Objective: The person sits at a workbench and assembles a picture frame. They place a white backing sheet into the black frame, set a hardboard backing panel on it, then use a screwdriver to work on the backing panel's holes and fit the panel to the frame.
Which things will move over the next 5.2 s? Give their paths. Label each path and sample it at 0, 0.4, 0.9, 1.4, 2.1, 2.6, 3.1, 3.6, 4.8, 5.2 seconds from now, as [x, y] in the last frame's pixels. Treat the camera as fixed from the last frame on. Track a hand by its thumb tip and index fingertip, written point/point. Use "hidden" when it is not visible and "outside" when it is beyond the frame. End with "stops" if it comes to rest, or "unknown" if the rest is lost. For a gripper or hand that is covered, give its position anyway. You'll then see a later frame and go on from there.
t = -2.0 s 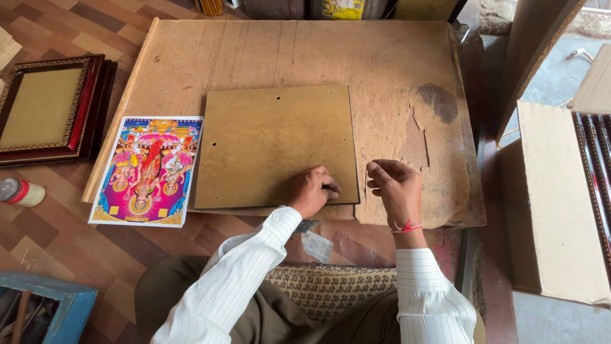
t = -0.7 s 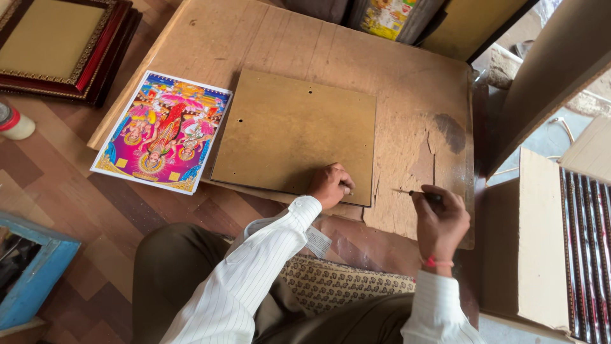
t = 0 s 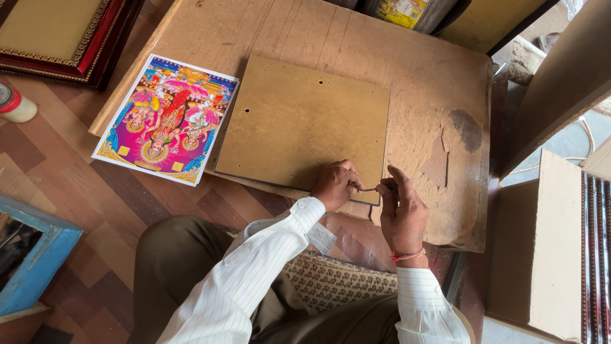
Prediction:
small black-handled screwdriver: [381, 187] [382, 188] [382, 188] [384, 185] [383, 180] stops
left hand: [353, 189]/[358, 190] [352, 189]/[358, 191] [351, 188]/[358, 190] [352, 188]/[358, 191] [351, 186]/[357, 191] [370, 189]/[367, 183] stops
right hand: [382, 185]/[391, 168] [384, 185]/[393, 169] [383, 186]/[392, 170] [380, 179]/[397, 157] [378, 178]/[389, 172] [370, 172]/[386, 173] [386, 170]/[392, 155] [383, 170]/[387, 152] [373, 170]/[390, 171] [380, 176]/[388, 158]

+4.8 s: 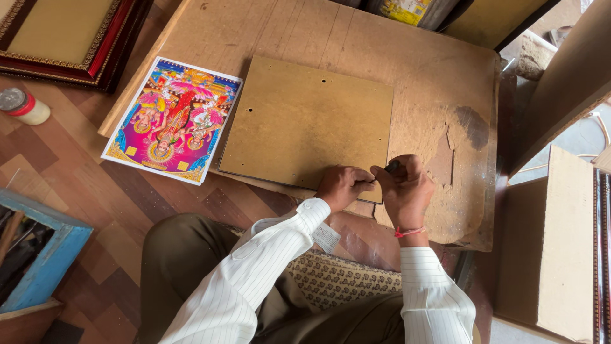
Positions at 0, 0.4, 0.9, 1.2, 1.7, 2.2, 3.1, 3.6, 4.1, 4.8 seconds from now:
right hand: [377, 168]/[393, 168] [383, 173]/[391, 155] [391, 174]/[397, 160] [390, 174]/[401, 154] [389, 172]/[394, 171] [388, 177]/[395, 158] [388, 177]/[391, 169] [383, 174]/[392, 171] [396, 177]/[396, 156] [389, 174]/[394, 165]

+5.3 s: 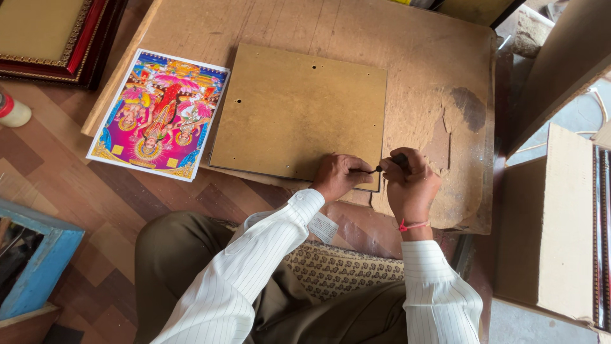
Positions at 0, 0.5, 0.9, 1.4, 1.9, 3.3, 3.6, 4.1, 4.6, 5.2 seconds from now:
right hand: [386, 162]/[392, 156] [385, 162]/[396, 136] [385, 160]/[395, 161] [390, 159]/[394, 152] [387, 159]/[390, 138] [386, 159]/[391, 156] [384, 159]/[389, 148] [383, 160]/[386, 143] [383, 158]/[390, 141] [383, 157]/[387, 158]

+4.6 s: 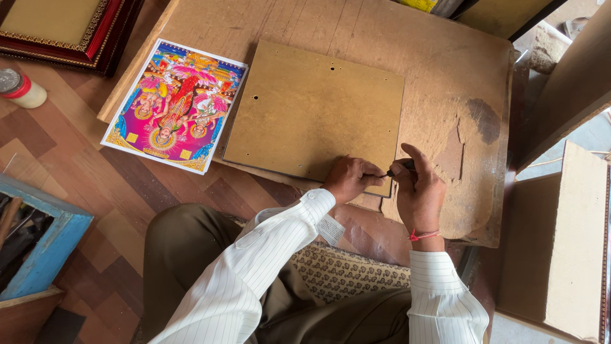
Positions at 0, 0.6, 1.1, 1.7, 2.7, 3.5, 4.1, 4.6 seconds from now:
brown hardboard backing panel on black frame: [320, 115] [320, 115] [320, 115] [320, 117] [346, 115] stops
small black-handled screwdriver: [394, 171] [397, 172] [446, 179] [392, 188] [405, 189] [412, 183] stops
left hand: [383, 182]/[382, 176] [384, 183]/[382, 176] [367, 179]/[376, 168] [258, 141]/[249, 126] [309, 175]/[293, 166] [297, 152]/[289, 151] [315, 163]/[315, 159] [315, 171]/[316, 173]
right hand: [397, 165]/[404, 148] [396, 163]/[400, 164] [465, 165]/[468, 160] [381, 187]/[382, 195] [410, 191]/[397, 186] [323, 218]/[313, 215] [319, 216]/[316, 216] [333, 180]/[332, 175]

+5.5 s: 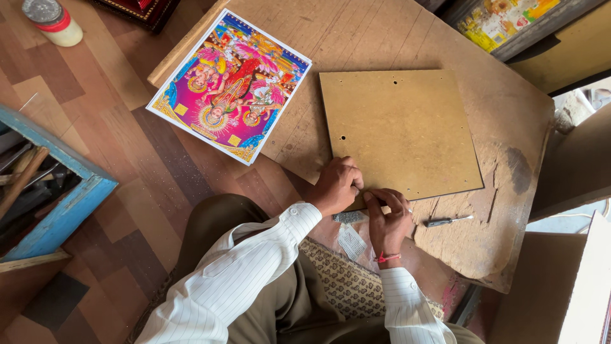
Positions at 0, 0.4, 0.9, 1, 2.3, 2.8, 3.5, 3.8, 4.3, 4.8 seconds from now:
small black-handled screwdriver: [447, 221] [447, 221] [447, 221] [442, 222] [395, 191] [391, 190] [390, 192] [388, 187] [390, 186] [393, 187]
left hand: [354, 188]/[356, 188] [354, 188]/[355, 188] [355, 189]/[354, 187] [356, 190]/[354, 188] [373, 197]/[374, 189] [372, 195]/[373, 189] [371, 197]/[373, 192] [370, 195]/[370, 190] [375, 194]/[371, 192] [375, 195]/[373, 192]
right hand: [368, 196]/[372, 191] [367, 199]/[370, 194] [415, 210]/[413, 200] [443, 227]/[437, 211] [388, 191]/[410, 172] [388, 189]/[405, 168] [384, 188]/[402, 179] [384, 185]/[397, 178] [384, 181]/[397, 173] [393, 182]/[399, 172]

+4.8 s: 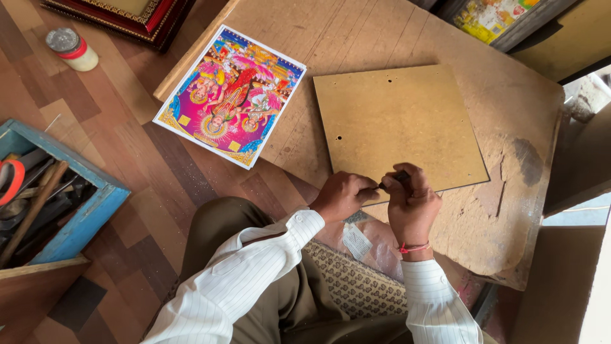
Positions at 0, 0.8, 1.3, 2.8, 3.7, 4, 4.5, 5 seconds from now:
small black-handled screwdriver: [389, 182] [387, 180] [387, 182] [384, 185] [382, 184] [382, 185] [386, 186] [408, 219]
left hand: [376, 192]/[375, 190] [376, 192]/[373, 189] [376, 191]/[374, 189] [376, 194]/[372, 191] [374, 194]/[374, 191] [375, 193]/[375, 189] [360, 181]/[370, 177] [329, 143]/[320, 134]
right hand: [391, 178]/[396, 168] [384, 177]/[396, 169] [385, 175]/[395, 167] [386, 181]/[389, 175] [387, 185]/[390, 175] [386, 182]/[391, 176] [390, 182]/[394, 175] [407, 213]/[405, 208]

